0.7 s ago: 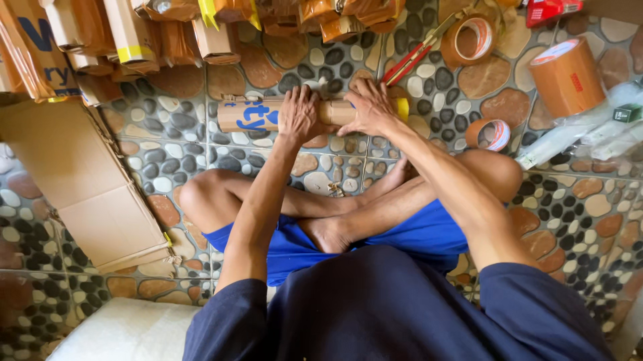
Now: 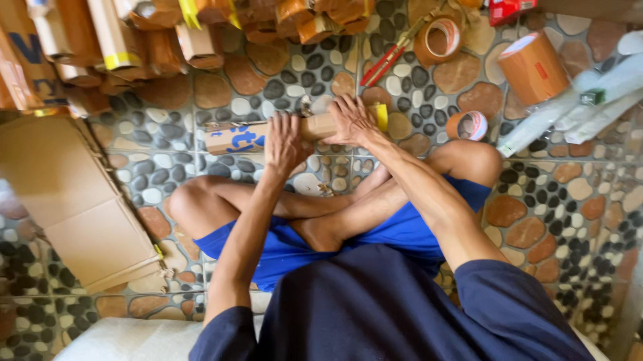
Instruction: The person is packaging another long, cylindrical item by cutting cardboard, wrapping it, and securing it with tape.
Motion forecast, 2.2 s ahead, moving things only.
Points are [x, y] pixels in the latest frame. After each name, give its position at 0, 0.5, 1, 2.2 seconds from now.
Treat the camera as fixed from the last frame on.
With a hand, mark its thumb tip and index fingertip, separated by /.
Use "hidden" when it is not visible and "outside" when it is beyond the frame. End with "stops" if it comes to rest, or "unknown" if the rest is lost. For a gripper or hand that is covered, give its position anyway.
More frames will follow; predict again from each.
medium brown tape roll: [438, 41] [438, 41] [438, 41] [391, 125]
left hand: [320, 150]/[299, 122] [321, 145]/[296, 125] [307, 142]/[295, 120] [320, 146]/[292, 117]
right hand: [319, 148]/[328, 115] [398, 56]/[428, 22] [336, 115]/[339, 99] [380, 134]/[384, 129]

